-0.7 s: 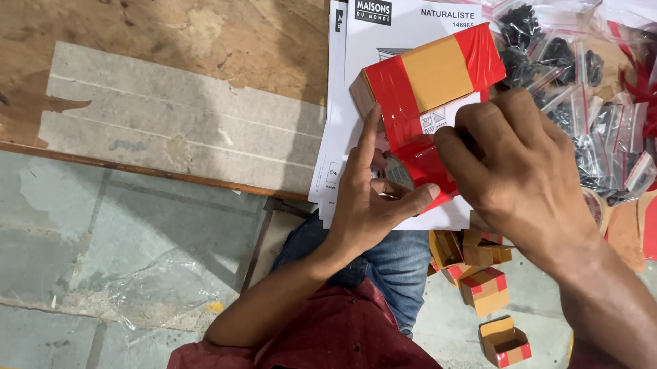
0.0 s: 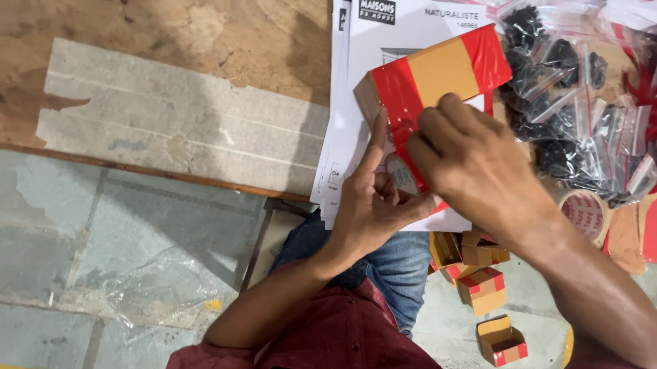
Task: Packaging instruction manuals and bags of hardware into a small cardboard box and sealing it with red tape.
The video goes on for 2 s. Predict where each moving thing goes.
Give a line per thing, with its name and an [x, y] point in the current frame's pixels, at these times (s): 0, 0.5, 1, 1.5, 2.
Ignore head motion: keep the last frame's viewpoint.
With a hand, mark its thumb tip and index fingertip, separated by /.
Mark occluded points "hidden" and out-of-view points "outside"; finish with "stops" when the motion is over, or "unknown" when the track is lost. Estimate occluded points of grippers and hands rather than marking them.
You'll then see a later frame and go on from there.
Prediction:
red tape roll: [413, 174] [422, 175] [421, 180] [427, 180] [430, 180]
thin metal cutting blade: [430, 141] [430, 136] [451, 148] [505, 156] hidden
left hand: [433, 199]/[378, 112] [435, 201]/[378, 113] [433, 206]/[377, 113] [441, 208]/[372, 115] [442, 210]/[369, 117]
right hand: [437, 155]/[429, 148] [451, 148]/[447, 136] [481, 178]/[463, 154] [520, 180]/[517, 166] [473, 129]/[480, 79]

